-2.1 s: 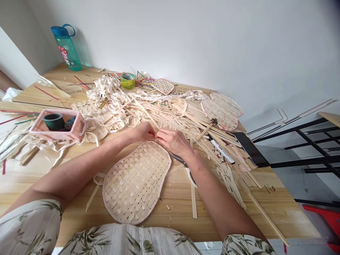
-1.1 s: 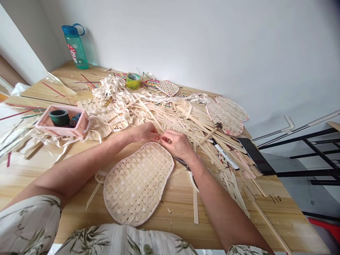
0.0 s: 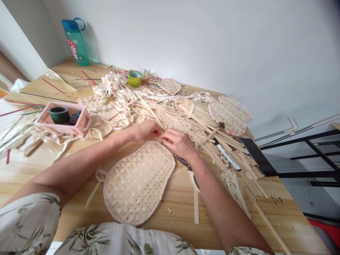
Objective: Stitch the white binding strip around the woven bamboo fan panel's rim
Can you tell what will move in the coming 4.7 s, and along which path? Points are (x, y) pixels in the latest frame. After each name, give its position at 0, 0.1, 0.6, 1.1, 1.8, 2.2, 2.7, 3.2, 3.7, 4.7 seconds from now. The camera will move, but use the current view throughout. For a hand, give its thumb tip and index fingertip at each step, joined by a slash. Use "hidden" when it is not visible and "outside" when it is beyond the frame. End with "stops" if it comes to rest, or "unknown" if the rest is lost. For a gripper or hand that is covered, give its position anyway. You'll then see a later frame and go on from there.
left hand: (157, 137)/(157, 140) (158, 137)/(158, 140) (161, 140)/(163, 139) (160, 140)/(165, 135) (157, 138)/(159, 139) (158, 139)/(160, 143) (152, 133)/(155, 136) (160, 139)/(160, 141) (158, 139)/(159, 140) (158, 136)/(155, 139)

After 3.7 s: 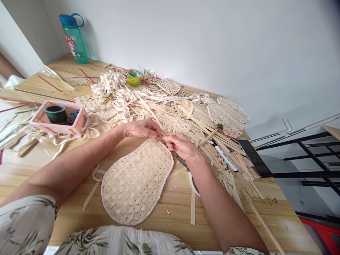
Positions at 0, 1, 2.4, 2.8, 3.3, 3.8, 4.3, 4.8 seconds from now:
right hand: (161, 139)/(167, 142) (164, 139)/(165, 141) (163, 138)/(164, 139) (166, 134)/(164, 138) (160, 137)/(159, 139) (161, 135)/(160, 141) (158, 138)/(157, 140) (162, 140)/(162, 142)

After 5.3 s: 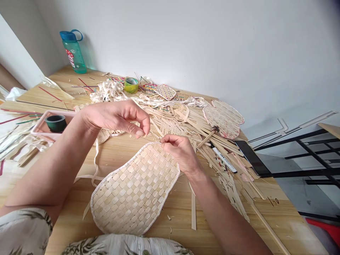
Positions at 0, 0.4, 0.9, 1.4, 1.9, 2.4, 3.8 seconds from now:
large pear-shaped woven bamboo fan panel: (135, 189) (136, 190) (135, 189) (135, 186) (124, 185) stops
white-handled scissors: hidden hidden hidden hidden (194, 178) (192, 179) (150, 157)
left hand: (145, 136)/(143, 138) (150, 139)/(148, 139) (147, 138)/(148, 141) (146, 137)/(147, 141) (141, 138)/(141, 141) (135, 137)/(132, 139) (134, 136)/(135, 139)
right hand: (161, 146)/(161, 146) (162, 145)/(162, 147) (160, 145)/(161, 147) (158, 137)/(157, 146) (184, 156)/(184, 155) (197, 188)/(198, 185) (150, 150)/(146, 161)

